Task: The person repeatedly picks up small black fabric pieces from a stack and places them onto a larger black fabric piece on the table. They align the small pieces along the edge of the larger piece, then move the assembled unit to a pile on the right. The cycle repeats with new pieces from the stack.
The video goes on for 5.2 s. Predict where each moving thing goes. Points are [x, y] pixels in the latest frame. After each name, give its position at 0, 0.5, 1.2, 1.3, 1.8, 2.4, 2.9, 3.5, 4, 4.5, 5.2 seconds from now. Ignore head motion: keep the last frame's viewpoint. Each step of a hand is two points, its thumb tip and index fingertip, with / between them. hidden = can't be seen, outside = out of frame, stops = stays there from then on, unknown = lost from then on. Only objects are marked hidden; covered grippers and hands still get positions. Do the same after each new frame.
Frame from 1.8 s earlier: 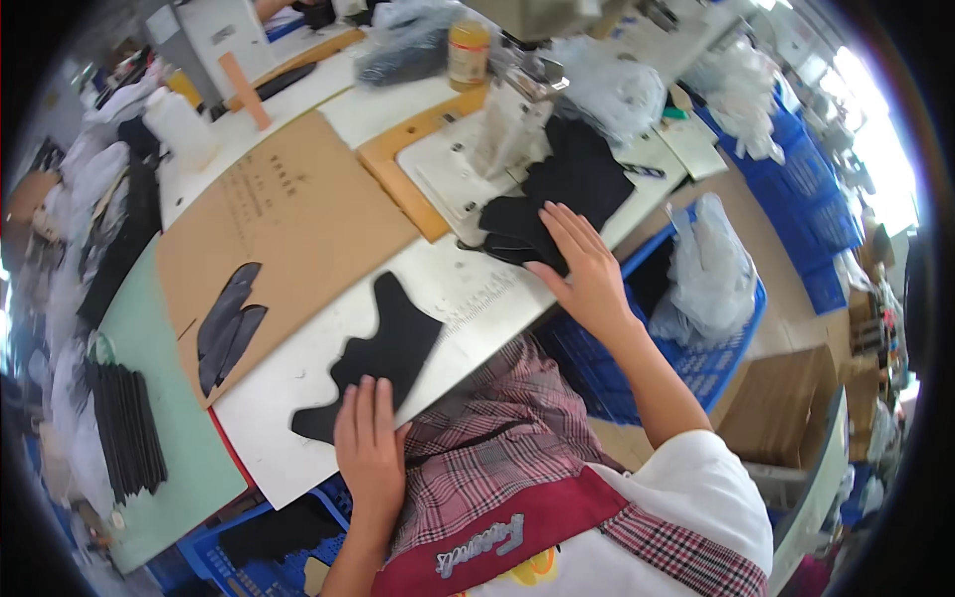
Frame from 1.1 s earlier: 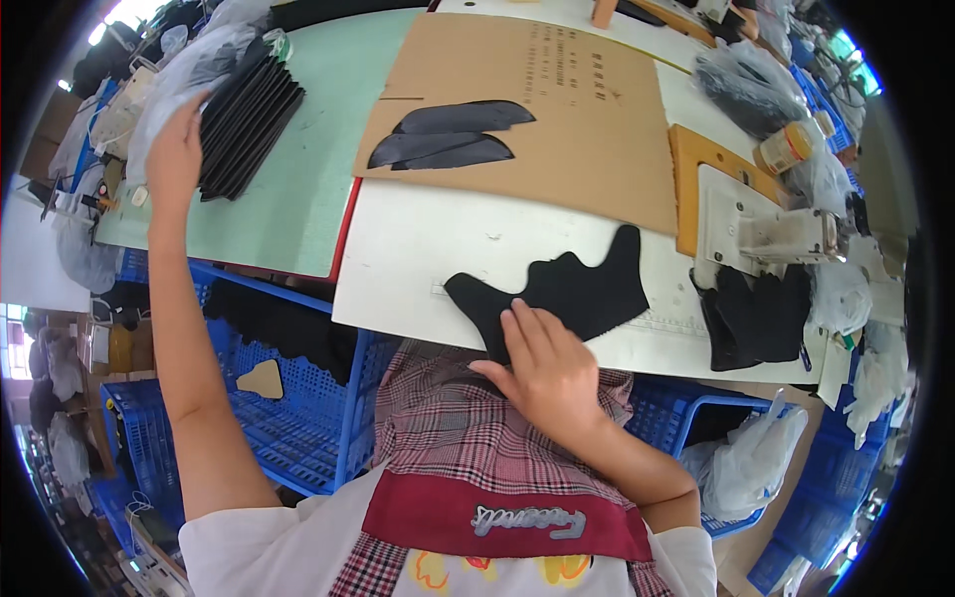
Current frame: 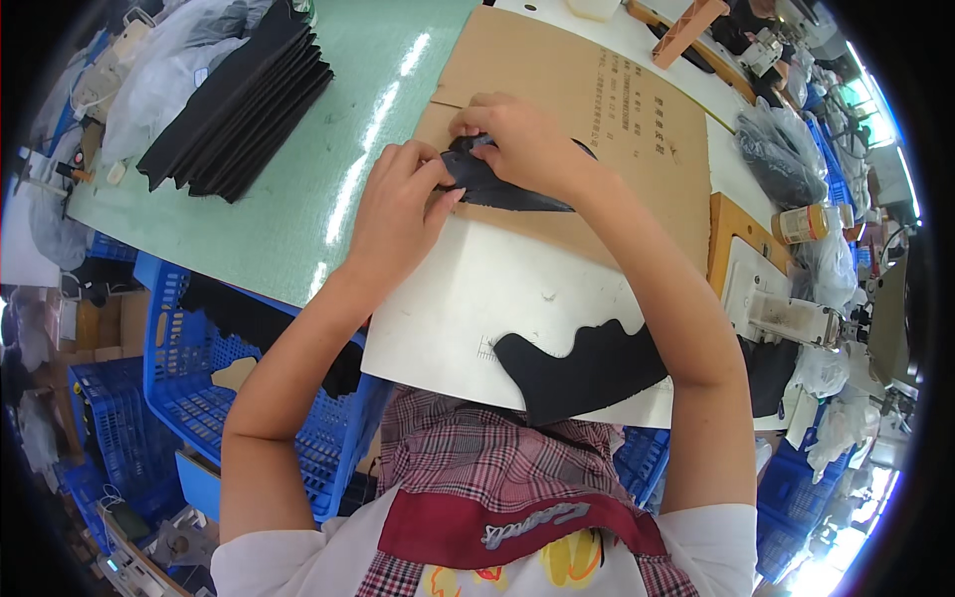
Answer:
large black fabric piece: [585, 370] [585, 370] [585, 370] [585, 370] [585, 370] [585, 370] [572, 321] [573, 323] [576, 325] [579, 326] [757, 371]
small black fabric piece: [485, 154] [508, 142] [686, 185] [708, 208] [698, 375] [598, 358] [568, 355] [567, 354] [568, 353] [582, 355] hidden
stack of small black fabric pieces: [507, 182] [507, 183] [519, 159] [521, 159] [531, 168] stops
left hand: [450, 194]/[443, 185] [481, 154]/[470, 148] [463, 145]/[465, 132] [470, 151]/[466, 133] [634, 354]/[632, 351] [557, 336]/[557, 325] [514, 348]/[508, 335] [520, 352]/[515, 332] [517, 350]/[513, 331] [559, 431]/[580, 348] [510, 397]/[533, 376]
right hand: [480, 145]/[466, 134] [497, 145]/[495, 130] [704, 190]/[719, 163] [716, 219]/[728, 192] [728, 405]/[744, 307] [646, 362]/[650, 350] [616, 365]/[627, 348] [613, 364]/[624, 348] [612, 365]/[624, 349] [627, 358]/[649, 344] [720, 396]/[749, 385]

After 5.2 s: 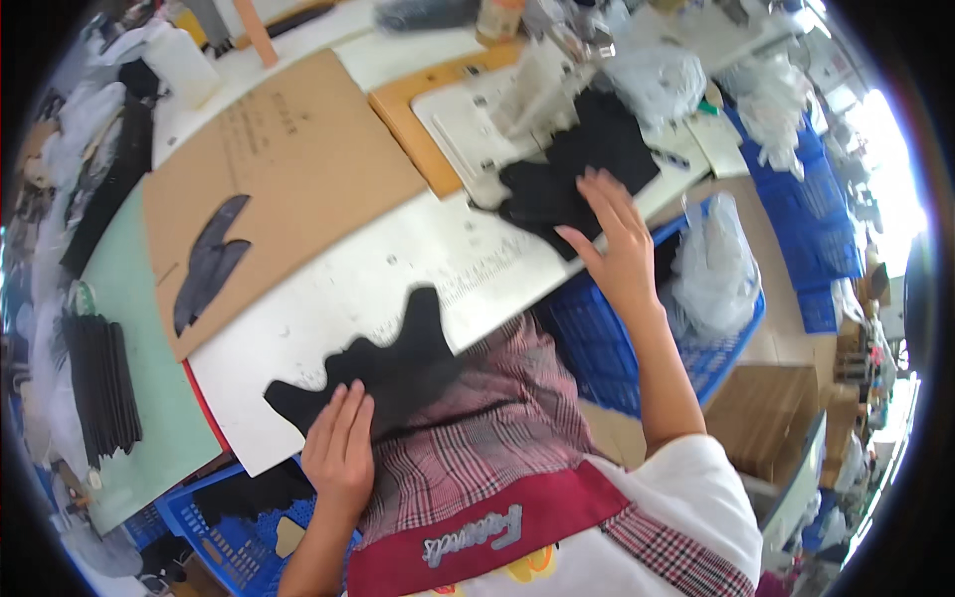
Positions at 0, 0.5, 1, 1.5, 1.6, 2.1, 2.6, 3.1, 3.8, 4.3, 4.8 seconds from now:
large black fabric piece: [579, 167] [565, 181] stops
large black fabric piece: [380, 373] [38, 374] [390, 341] [390, 341] [390, 341] [390, 341] [390, 341] [390, 341] [357, 310] stops
small black fabric piece: hidden [202, 280] [202, 280] [190, 292] [191, 280] [222, 214] [351, 178] [380, 344] [369, 337] stops
stack of small black fabric pieces: [210, 266] [210, 266] [210, 266] [210, 266] [210, 266] [206, 284] [197, 292] stops
left hand: [355, 418]/[351, 390] [56, 403]/[47, 387] [106, 377]/[97, 366] [173, 351]/[175, 343] [176, 327]/[185, 318] [203, 312]/[194, 312] [234, 317]/[201, 287] [348, 371]/[350, 369] [335, 371]/[314, 349] [341, 369]/[319, 348] [344, 368]/[319, 347]
right hand: [568, 228]/[585, 187] [570, 225]/[552, 190] [260, 341]/[237, 326] [196, 301]/[197, 302] [192, 277]/[195, 276] [219, 165]/[224, 166] [330, 133]/[326, 92] [411, 294]/[408, 282] [413, 293]/[416, 286] [416, 291]/[413, 272] [416, 293]/[412, 275]

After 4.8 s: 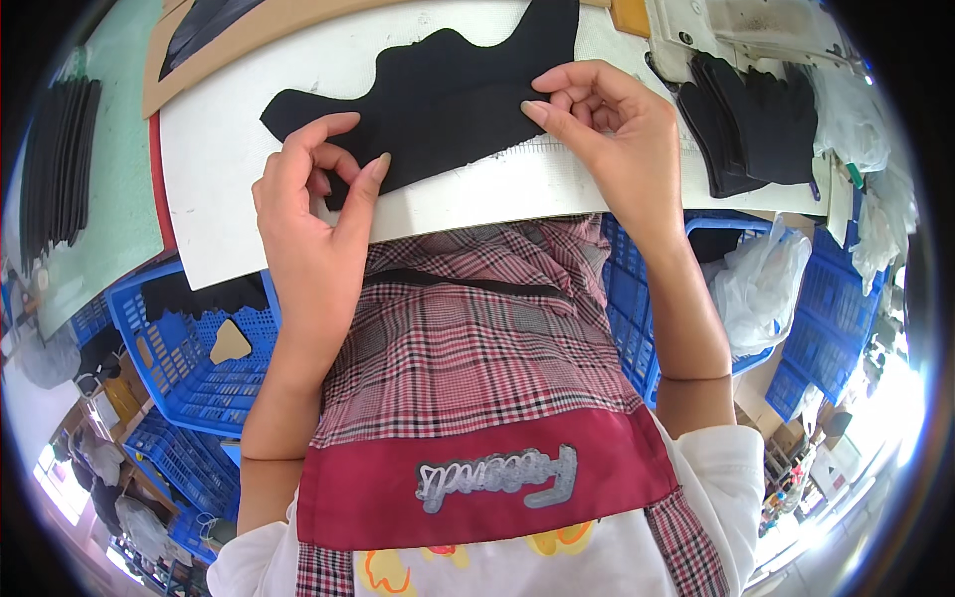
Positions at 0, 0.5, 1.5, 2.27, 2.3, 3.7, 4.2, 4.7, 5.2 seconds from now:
large black fabric piece: [433, 93] [433, 93] [453, 89] [789, 136] [775, 129] [766, 119] stops
small black fabric piece: [445, 131] [447, 129] [480, 121] hidden hidden hidden hidden hidden hidden
stack of small black fabric pieces: [204, 27] [204, 27] [204, 27] [204, 27] [204, 27] outside outside outside outside
right hand: [533, 113]/[539, 90] [533, 114]/[541, 93] [424, 253]/[439, 135] [783, 174]/[792, 159] [763, 176]/[773, 153] outside outside outside outside

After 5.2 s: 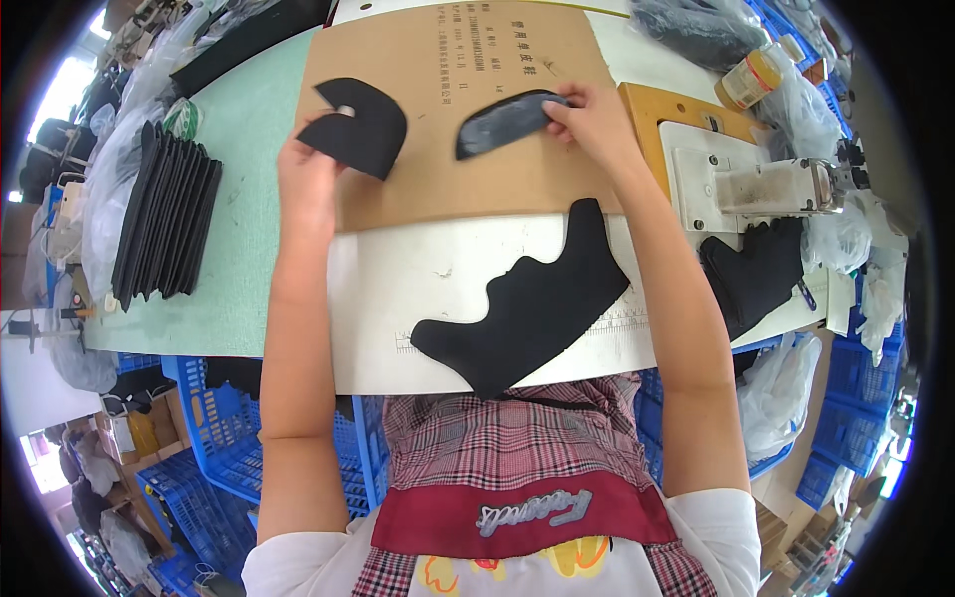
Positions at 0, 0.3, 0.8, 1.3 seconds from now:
small black fabric piece: [507, 122] [522, 124] [516, 103] [542, 223]
stack of small black fabric pieces: [363, 127] [279, 117] [391, 148] [375, 156]
left hand: [346, 117]/[345, 115] [276, 109]/[271, 108] [395, 140]/[368, 122] [492, 216]/[515, 208]
right hand: [539, 108]/[544, 106] [563, 110]/[565, 93] [568, 102]/[571, 90] [522, 296]/[528, 233]

